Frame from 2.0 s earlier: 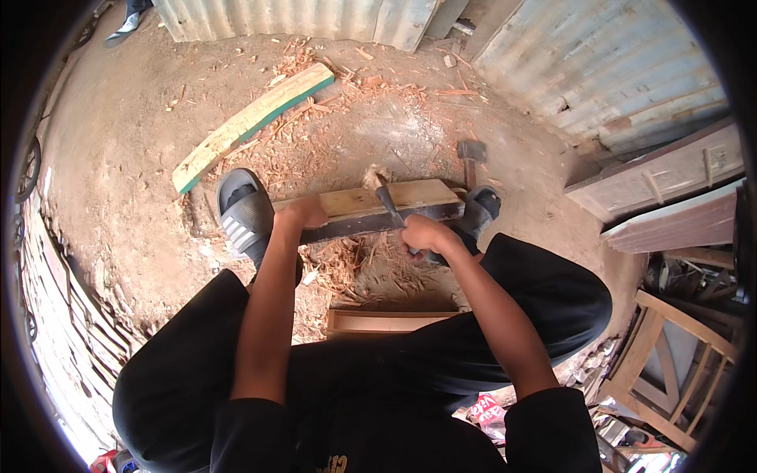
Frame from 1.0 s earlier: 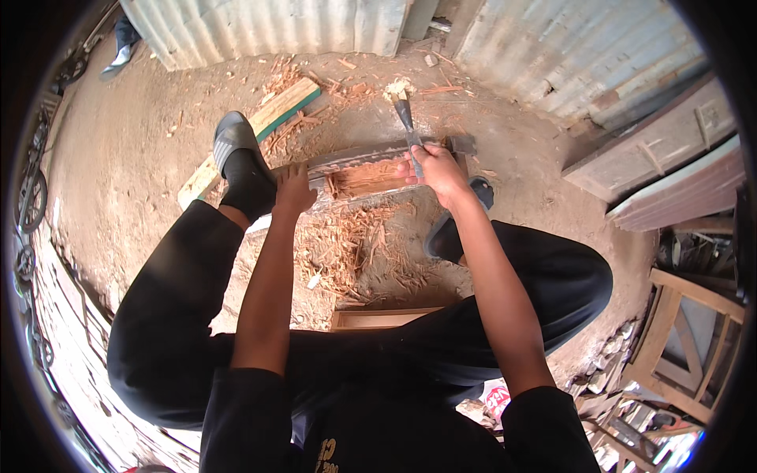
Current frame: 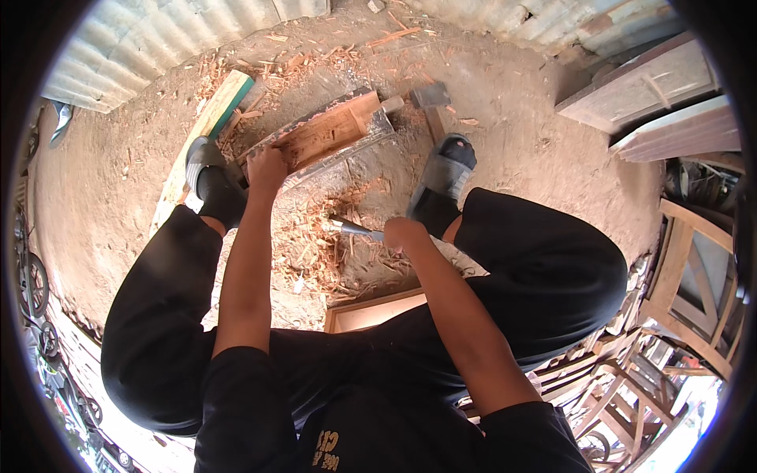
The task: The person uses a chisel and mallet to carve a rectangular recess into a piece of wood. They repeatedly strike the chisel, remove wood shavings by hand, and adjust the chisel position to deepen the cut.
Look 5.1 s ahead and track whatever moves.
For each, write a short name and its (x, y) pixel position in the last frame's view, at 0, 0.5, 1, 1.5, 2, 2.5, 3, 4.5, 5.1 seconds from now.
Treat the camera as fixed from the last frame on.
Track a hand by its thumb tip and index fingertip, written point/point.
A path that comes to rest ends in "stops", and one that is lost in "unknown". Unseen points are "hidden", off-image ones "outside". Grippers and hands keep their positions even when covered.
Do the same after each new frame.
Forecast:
chisel with frayed wooden handle: (358, 229) (359, 229) (304, 146) (262, 89) (241, 150) (239, 159) (251, 149) (256, 163) (286, 139)
hatchet with wooden handle: (432, 109) (432, 109) (432, 109) (432, 109) (432, 109) (439, 118) (433, 118) (414, 116) (268, 79)
left hand: (281, 164)/(278, 160) (285, 159)/(287, 154) (209, 105)/(240, 109) (245, 22)/(265, 31) (241, 122)/(239, 127) (232, 140)/(237, 144) (261, 135)/(244, 134) (243, 165)/(247, 146) (293, 131)/(278, 127)
right hand: (393, 242)/(394, 244) (393, 240)/(396, 240) (328, 187)/(327, 197) (401, 155)/(418, 121) (449, 112)/(454, 113) (432, 126)/(450, 115) (431, 122)/(431, 129) (414, 144)/(419, 145) (290, 121)/(301, 116)

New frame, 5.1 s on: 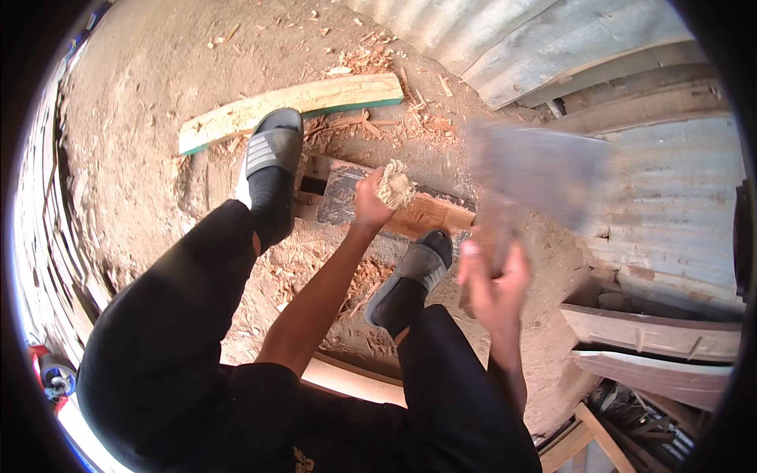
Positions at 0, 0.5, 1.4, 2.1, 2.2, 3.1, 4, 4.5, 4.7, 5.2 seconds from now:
chisel with frayed wooden handle: (393, 189) (387, 179) (383, 187) (344, 171) (346, 173) (389, 179) (346, 165) (357, 149) (374, 152) (377, 149)
hatchet with wooden handle: (509, 213) (450, 199) (443, 221) (475, 303) (474, 301) (425, 213) (416, 217) (485, 290) (467, 307) (465, 309)
left hand: (405, 189)/(396, 172) (402, 179)/(394, 164) (400, 182)/(390, 171) (352, 147)/(353, 171) (353, 153)/(354, 175) (412, 180)/(405, 165) (364, 160)/(362, 161) (368, 130)/(365, 135) (398, 139)/(390, 149) (402, 136)/(385, 152)
right hand: (471, 244)/(474, 240) (435, 235)/(438, 240) (435, 258)/(440, 264) (469, 309)/(460, 317) (468, 308)/(459, 317) (430, 240)/(436, 250) (413, 256)/(417, 271) (475, 294)/(468, 306) (458, 307)/(453, 319) (461, 307)/(454, 316)

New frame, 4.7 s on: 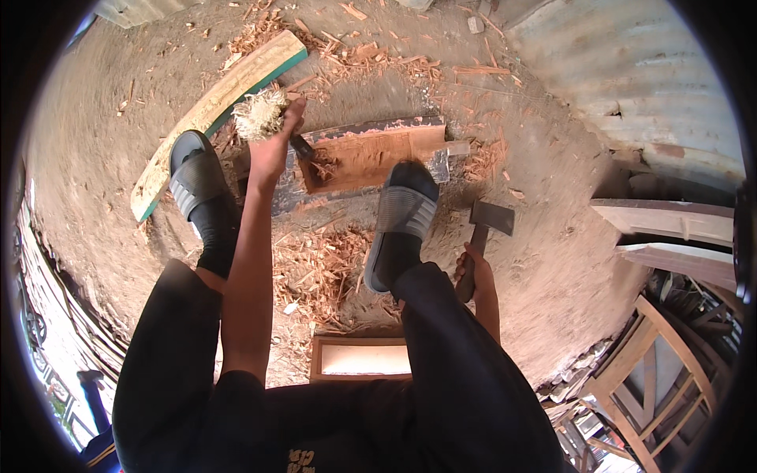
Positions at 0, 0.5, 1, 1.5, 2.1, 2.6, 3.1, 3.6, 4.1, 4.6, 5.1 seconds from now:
chisel with frayed wooden handle: (279, 129) (278, 125) (274, 142) (288, 132) (292, 123) (298, 119) (301, 122) (283, 128) (288, 125) (281, 125) (251, 119)
hatchet with wooden handle: (480, 236) (478, 239) (478, 239) (477, 239) (477, 239) (478, 239) (478, 239) (474, 237) (482, 233) (413, 33) outside
left hand: (298, 101)/(297, 115) (296, 96)/(290, 122) (301, 144)/(282, 138) (299, 148)/(285, 144) (303, 88)/(305, 94) (328, 100)/(311, 93) (330, 105)/(301, 92) (297, 98)/(295, 105) (304, 100)/(279, 95) (304, 109)/(284, 100) (306, 115)/(301, 117)
right hand: (467, 243)/(466, 257) (469, 242)/(466, 253) (470, 243)/(466, 253) (469, 242)/(465, 254) (469, 243)/(465, 253) (470, 243)/(465, 254) (470, 243)/(464, 251) (476, 241)/(466, 246) (475, 236)/(473, 241) (352, 88)/(375, 103) (288, 83)/(324, 118)

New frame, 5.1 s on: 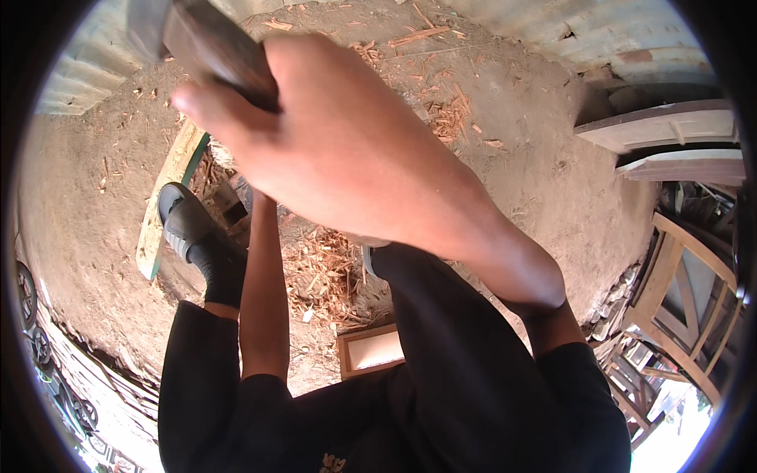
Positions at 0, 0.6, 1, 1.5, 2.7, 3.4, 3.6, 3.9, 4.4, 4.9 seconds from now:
chisel with frayed wooden handle: (222, 154) (252, 156) (254, 149) (254, 145) (280, 144) (319, 116) (381, 143) (385, 136) (382, 134) (377, 128)
hatchet with wooden handle: (213, 45) (378, 145) (486, 198) (490, 205) (482, 207) stops
left hand: (270, 134)/(267, 137) (251, 130)/(264, 142) (253, 121)/(255, 119) (262, 116)/(264, 124) (301, 107)/(294, 126) (356, 115)/(351, 116) (422, 142)/(416, 134) (428, 138)/(421, 120) (423, 126)/(414, 110) (419, 122)/(408, 108)
right hand: (207, 128)/(254, 141) (368, 182)/(380, 206) (480, 196)/(477, 213) (482, 203)/(480, 220) (480, 204)/(471, 219) (483, 207)/(473, 223) stops

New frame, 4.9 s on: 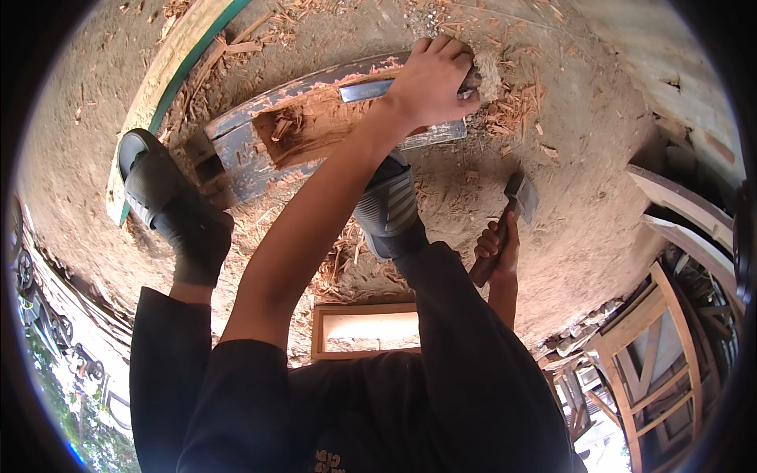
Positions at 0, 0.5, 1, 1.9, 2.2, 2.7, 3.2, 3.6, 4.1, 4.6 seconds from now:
chisel with frayed wooden handle: (414, 85) (416, 87) (422, 87) (409, 87) (403, 87) (401, 87) (401, 86) (390, 86) (374, 88) (415, 84)
hatchet with wooden handle: (509, 218) (508, 215) (537, 199) (521, 127) (507, 126) (512, 131) (523, 125) (522, 120) (506, 123) (532, 133)
left hand: (473, 96)/(464, 73) (472, 91)/(461, 64) (472, 96)/(458, 60) (468, 113)/(455, 55) (469, 113)/(455, 50) (467, 107)/(453, 48) (462, 109)/(453, 48) (459, 104)/(448, 46) (450, 102)/(439, 44) (481, 95)/(473, 66)
right hand: (513, 213)/(497, 230) (511, 213)/(495, 229) (536, 200)/(519, 211) (516, 136)/(507, 155) (495, 138)/(490, 156) (506, 142)/(497, 161) (517, 125)/(504, 143) (519, 125)/(508, 143) (503, 131)/(491, 148) (531, 135)/(517, 150)

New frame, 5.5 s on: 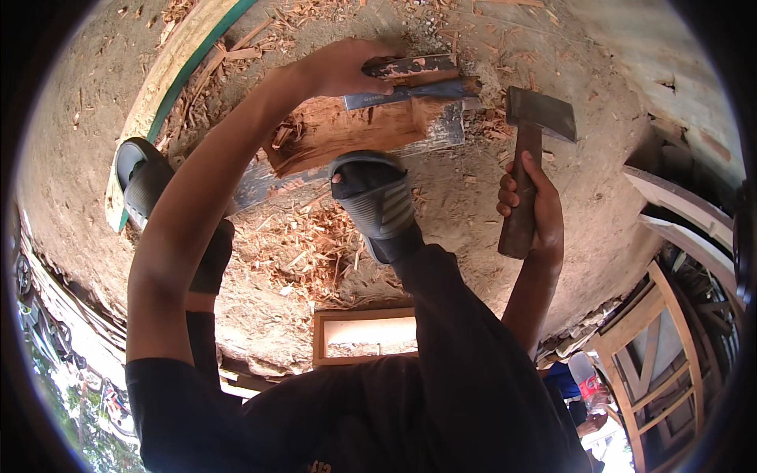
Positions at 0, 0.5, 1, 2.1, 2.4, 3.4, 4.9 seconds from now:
chisel with frayed wooden handle: (423, 91) (423, 91) (423, 91) (423, 91) (390, 92) (412, 119) (403, 107)
hatchet with wooden handle: (529, 147) (506, 140) (515, 142) (513, 168) (513, 168) (509, 171) (499, 160)
left hand: (387, 88)/(399, 51) (388, 90)/(395, 51) (492, 86)/(480, 40) (277, 24)/(314, 67) (476, 89)/(446, 43) (479, 145)/(447, 116) (443, 101)/(443, 99)
right hand: (529, 152)/(513, 164) (497, 148)/(488, 165) (511, 149)/(497, 163) (435, 255)/(422, 187) (483, 181)/(503, 178) (497, 174)/(496, 175) (498, 172)/(485, 188)

